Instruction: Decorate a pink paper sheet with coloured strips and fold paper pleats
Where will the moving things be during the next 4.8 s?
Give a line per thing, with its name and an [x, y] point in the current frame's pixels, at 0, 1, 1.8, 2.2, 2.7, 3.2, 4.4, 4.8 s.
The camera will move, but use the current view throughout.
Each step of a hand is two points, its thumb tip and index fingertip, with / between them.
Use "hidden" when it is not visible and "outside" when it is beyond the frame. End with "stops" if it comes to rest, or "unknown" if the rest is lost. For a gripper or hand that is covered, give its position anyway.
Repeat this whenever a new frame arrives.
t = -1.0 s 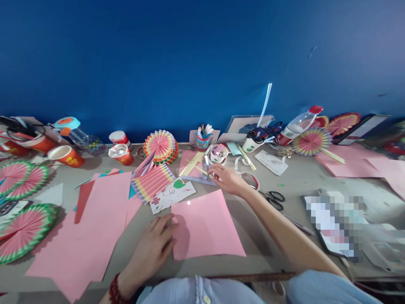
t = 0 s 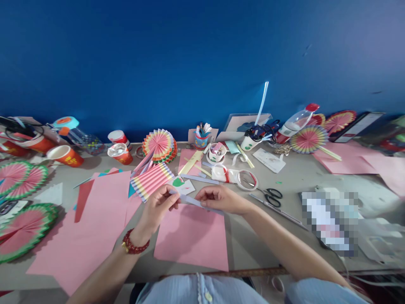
pink paper sheet: [192, 236] [192, 236] [192, 236] [175, 235] [208, 233] stops
long lavender paper strip: [190, 200] [184, 207] [190, 213] [215, 199] [196, 234] [194, 219] [195, 210] [196, 209]
left hand: [179, 192]/[178, 198] [162, 205]/[168, 205] [169, 209]/[171, 201] [174, 252]/[187, 244] [208, 251]/[212, 240] [173, 218]/[172, 223] [170, 210]/[171, 214] [170, 210]/[172, 214]
right hand: [201, 205]/[196, 203] [209, 207]/[199, 211] [200, 214]/[197, 211] [224, 196]/[225, 197] [211, 219]/[215, 223] [203, 212]/[208, 217] [204, 208]/[207, 213] [208, 206]/[210, 211]

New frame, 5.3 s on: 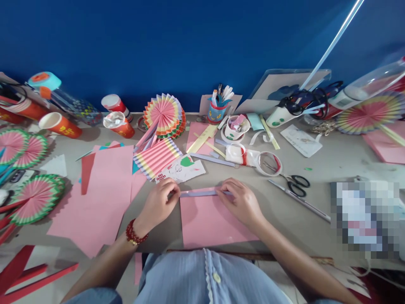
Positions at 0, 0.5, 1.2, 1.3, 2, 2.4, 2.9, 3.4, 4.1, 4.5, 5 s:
left hand: [177, 192]/[179, 196] [176, 191]/[179, 194] [177, 191]/[179, 194] [177, 191]/[179, 194] [177, 192]/[179, 194] [177, 192]/[179, 194] [177, 192]/[179, 194] [177, 193]/[179, 194] [203, 215]/[212, 201] [207, 219]/[213, 199] [206, 219]/[212, 199]
right hand: [221, 190]/[223, 196] [219, 189]/[220, 195] [219, 188]/[221, 193] [219, 188]/[221, 193] [218, 187]/[221, 192] [217, 186]/[221, 192] [217, 187]/[220, 192] [217, 187]/[220, 192] [217, 187]/[220, 193] [219, 188]/[221, 189] [222, 187]/[217, 180]

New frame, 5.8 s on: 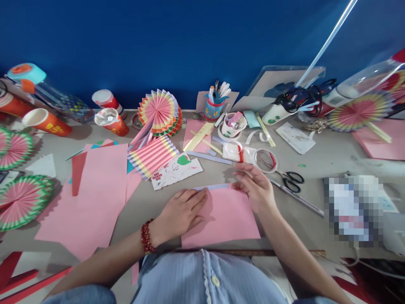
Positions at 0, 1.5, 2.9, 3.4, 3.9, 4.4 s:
pink paper sheet: [216, 215] [216, 215] [216, 215] [212, 210] [211, 198] [208, 193]
long lavender paper strip: [209, 157] [207, 156] [209, 217] [208, 231] [206, 213] [204, 208]
left hand: [205, 218]/[208, 197] [199, 207]/[203, 192] [194, 213]/[190, 215] [190, 224]/[185, 229] [189, 208]/[185, 213] [185, 203]/[181, 208]
right hand: [238, 176]/[237, 168] [216, 160]/[214, 162] [224, 213]/[217, 212] [225, 224]/[222, 228] [224, 207]/[217, 210] [220, 201]/[216, 204]

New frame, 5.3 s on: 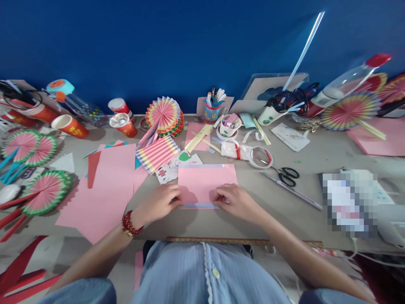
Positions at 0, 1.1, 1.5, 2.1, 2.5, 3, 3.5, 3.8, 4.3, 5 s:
long lavender paper strip: [201, 204] [201, 205] [201, 206] [202, 205] [202, 206] [201, 207] [202, 208] [206, 208] [203, 222] [203, 222]
left hand: [185, 199]/[179, 205] [184, 200]/[181, 205] [184, 201]/[180, 205] [184, 202]/[180, 204] [184, 202]/[179, 204] [182, 202]/[178, 202] [182, 207]/[192, 206] [197, 222]/[209, 216] [205, 234]/[216, 215] [187, 236]/[195, 218]
right hand: [218, 200]/[216, 203] [217, 201]/[216, 204] [217, 201]/[217, 204] [216, 202]/[217, 204] [216, 202]/[217, 204] [215, 201]/[216, 203] [215, 202]/[217, 203] [215, 202]/[216, 203] [232, 206]/[223, 205] [236, 216]/[225, 209]

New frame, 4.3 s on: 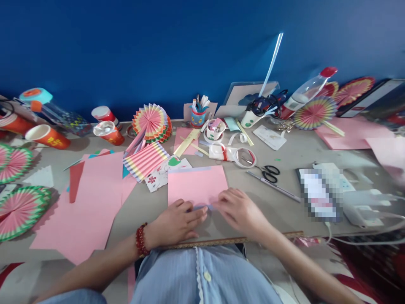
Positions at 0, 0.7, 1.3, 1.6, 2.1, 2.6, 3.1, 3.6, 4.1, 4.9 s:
pink paper sheet: [198, 188] [198, 188] [198, 188] [198, 189] [195, 199] [194, 204] [182, 209] [191, 202] stops
short lavender paper strip: hidden hidden hidden hidden [201, 136] [200, 170] [212, 175] [212, 189] stops
left hand: [198, 238]/[207, 217] [179, 243]/[187, 222] [172, 226]/[181, 219] [175, 218]/[184, 205] [170, 218]/[177, 213] [200, 170]/[198, 176] [200, 191]/[201, 190] [201, 212]/[211, 196] [203, 208]/[209, 191] [205, 210]/[210, 191]
right hand: [221, 207]/[213, 206] [226, 216]/[215, 210] [219, 180]/[214, 179] [200, 147]/[202, 142] [202, 138]/[202, 140] [207, 161]/[204, 161] [219, 174]/[220, 176] [219, 187]/[217, 187] [218, 186]/[213, 187] [223, 185]/[219, 186]

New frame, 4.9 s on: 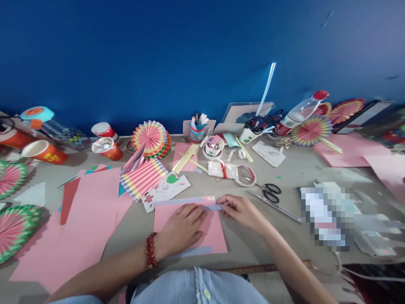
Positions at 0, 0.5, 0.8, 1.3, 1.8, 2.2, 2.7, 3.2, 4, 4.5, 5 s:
short lavender paper strip: [213, 208] [212, 206] [209, 209] [209, 210] [209, 204] [208, 201] stops
left hand: [204, 234]/[209, 213] [204, 234]/[208, 212] [183, 232]/[187, 206] [173, 232]/[171, 203] [197, 212]/[204, 204] [197, 208]/[202, 204] stops
right hand: [223, 206]/[218, 207] [219, 207]/[215, 208] [219, 207]/[214, 208] [218, 207]/[215, 208] [218, 204]/[216, 206] [217, 200]/[212, 201] [219, 197]/[214, 199] stops

